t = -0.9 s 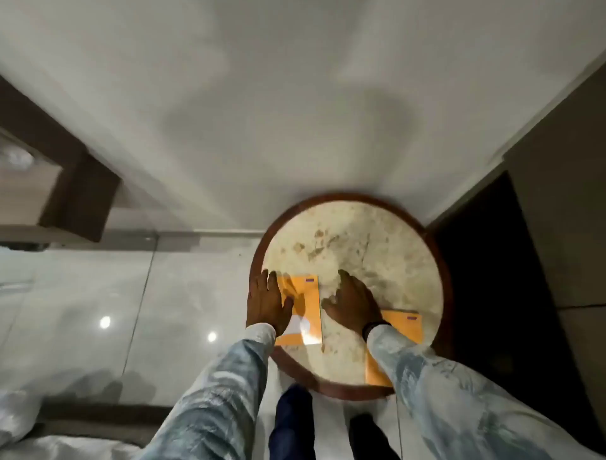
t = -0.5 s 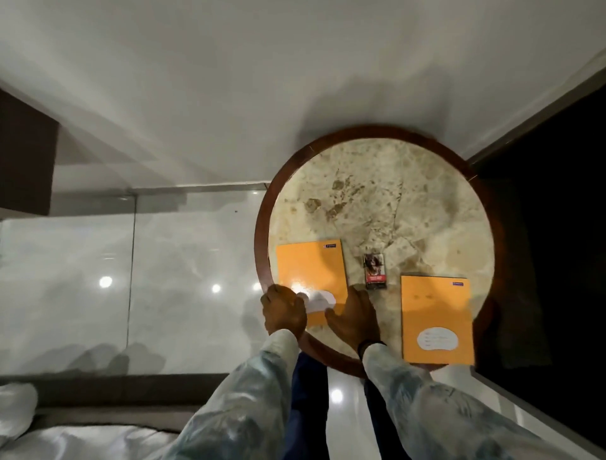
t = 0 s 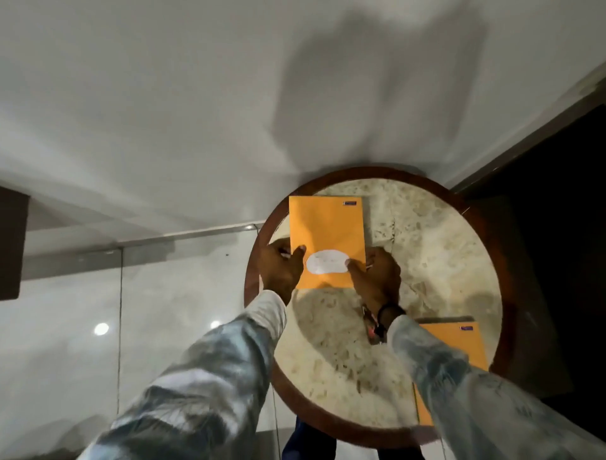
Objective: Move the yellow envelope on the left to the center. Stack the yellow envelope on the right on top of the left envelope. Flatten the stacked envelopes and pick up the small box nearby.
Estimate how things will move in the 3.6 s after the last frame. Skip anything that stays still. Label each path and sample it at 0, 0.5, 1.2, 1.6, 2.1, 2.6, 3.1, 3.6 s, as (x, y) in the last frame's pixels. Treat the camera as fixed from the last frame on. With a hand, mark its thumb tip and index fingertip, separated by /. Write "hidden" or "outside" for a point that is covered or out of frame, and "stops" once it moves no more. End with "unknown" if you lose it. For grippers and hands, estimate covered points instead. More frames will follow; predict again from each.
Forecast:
yellow envelope with white label: (328, 242) (333, 223) (333, 223) (333, 223) (339, 215) (345, 205) hidden hidden
yellow envelope with white label: (453, 365) (453, 365) (463, 355) (367, 233) (343, 226) (346, 213) (336, 221) (337, 220)
small black and red box: (372, 324) (372, 324) (372, 324) (372, 324) (372, 324) (372, 324) (372, 324) (384, 305)
left hand: (303, 246)/(300, 250) (334, 261)/(331, 271) (438, 358)/(427, 354) (346, 234)/(334, 240) (327, 230)/(315, 223) (325, 218)/(310, 200) (322, 224)/(301, 218) (354, 227)/(333, 205)
right hand: (348, 263)/(360, 263) (401, 279)/(414, 267) (479, 377)/(492, 372) (387, 248)/(402, 249) (358, 228)/(369, 232) (365, 216)/(374, 207) (357, 215)/(365, 219) (375, 309)/(388, 286)

